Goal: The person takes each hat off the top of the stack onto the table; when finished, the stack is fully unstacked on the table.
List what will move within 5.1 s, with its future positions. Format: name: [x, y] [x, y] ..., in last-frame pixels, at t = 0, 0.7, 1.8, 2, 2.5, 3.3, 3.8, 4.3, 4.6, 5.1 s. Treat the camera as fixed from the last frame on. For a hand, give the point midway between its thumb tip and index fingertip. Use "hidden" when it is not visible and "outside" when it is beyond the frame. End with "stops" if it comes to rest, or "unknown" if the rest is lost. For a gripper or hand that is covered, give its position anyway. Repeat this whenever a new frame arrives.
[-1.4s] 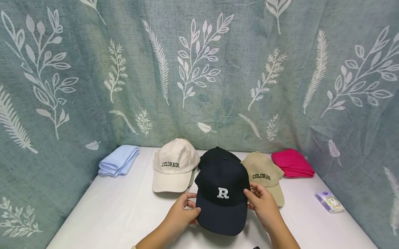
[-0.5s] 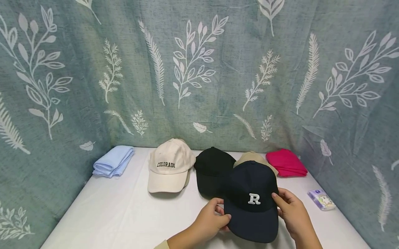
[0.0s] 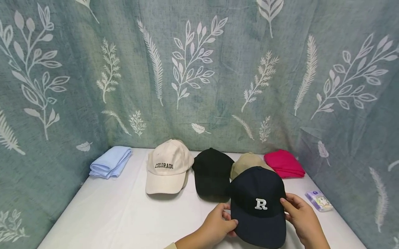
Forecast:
navy cap with white R: [259, 203] [267, 211] [276, 221] [275, 220] [276, 220] [273, 218] [269, 214] stops
left hand: [239, 212] [248, 221] [256, 231] [255, 230] [255, 230] [255, 227] [248, 222] [223, 214] [210, 209] [194, 201]
right hand: [280, 193] [287, 205] [295, 209] [295, 210] [297, 210] [294, 209] [299, 207] [296, 192] [283, 186] [241, 183]

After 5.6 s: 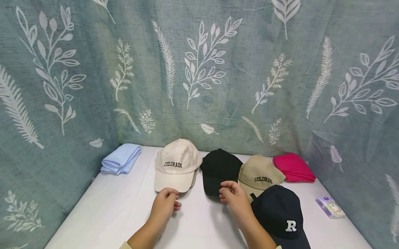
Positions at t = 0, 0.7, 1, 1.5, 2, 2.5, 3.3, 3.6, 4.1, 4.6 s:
left hand: [182, 191] [160, 186] [159, 182] [160, 180] [162, 178] [164, 179] [163, 178] [163, 178] [165, 178] [167, 178]
right hand: [225, 184] [207, 182] [202, 181] [196, 175] [194, 174] [193, 175] [194, 175] [195, 176] [197, 173] [200, 170]

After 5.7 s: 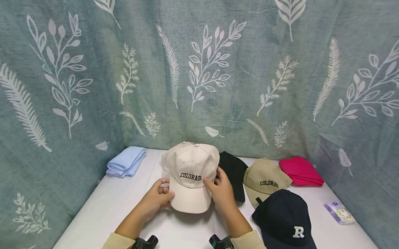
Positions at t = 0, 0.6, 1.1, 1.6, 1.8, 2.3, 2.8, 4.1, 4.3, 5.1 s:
cream COLORADO cap: [192, 177] [201, 181] [207, 185] [212, 188] [215, 189] [222, 198] [228, 206] [230, 213] stops
left hand: [179, 185] [186, 190] [192, 194] [197, 198] [198, 201] [205, 211] [210, 217] stops
right hand: [214, 169] [220, 176] [225, 180] [230, 183] [232, 184] [240, 191] [245, 198] [249, 203] stops

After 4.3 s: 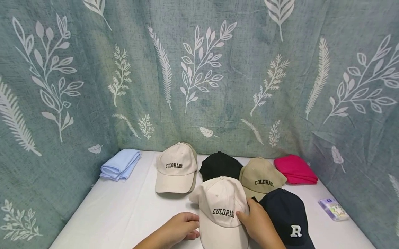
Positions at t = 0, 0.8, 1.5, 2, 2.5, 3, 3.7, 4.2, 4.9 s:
cream COLORADO cap: [223, 213] [224, 213] [223, 212] [209, 209] stops
left hand: [205, 218] [206, 218] [203, 213] [196, 209] [178, 198] [160, 189] [160, 181] stops
right hand: [245, 202] [246, 202] [250, 198] [244, 194] [234, 192] [223, 182] [206, 168] [196, 165] [194, 165]

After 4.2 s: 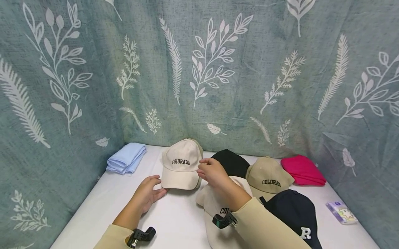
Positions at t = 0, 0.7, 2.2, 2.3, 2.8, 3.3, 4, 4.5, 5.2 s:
cream COLORADO cap: [181, 163] [181, 162] [180, 162] [180, 162] [179, 162] [176, 169] [171, 182] [171, 190] [172, 199]
left hand: [164, 176] [165, 177] [169, 178] [168, 178] [167, 176] [165, 180] [160, 189] [162, 194] [162, 195]
right hand: [204, 162] [201, 162] [202, 162] [201, 161] [201, 162] [199, 167] [195, 179] [195, 189] [196, 199]

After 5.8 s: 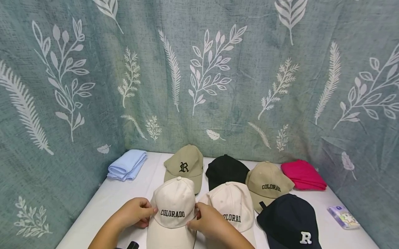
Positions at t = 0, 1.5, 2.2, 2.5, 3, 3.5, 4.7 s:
khaki cap with black R: [185, 167] [185, 167] [185, 167] [185, 167] [185, 167] [185, 160] [178, 164]
left hand: [160, 209] [161, 211] [159, 207] [158, 199] [160, 180] [173, 167] [171, 172]
right hand: [195, 214] [199, 210] [199, 205] [204, 190] [202, 174] [197, 170] [195, 176]

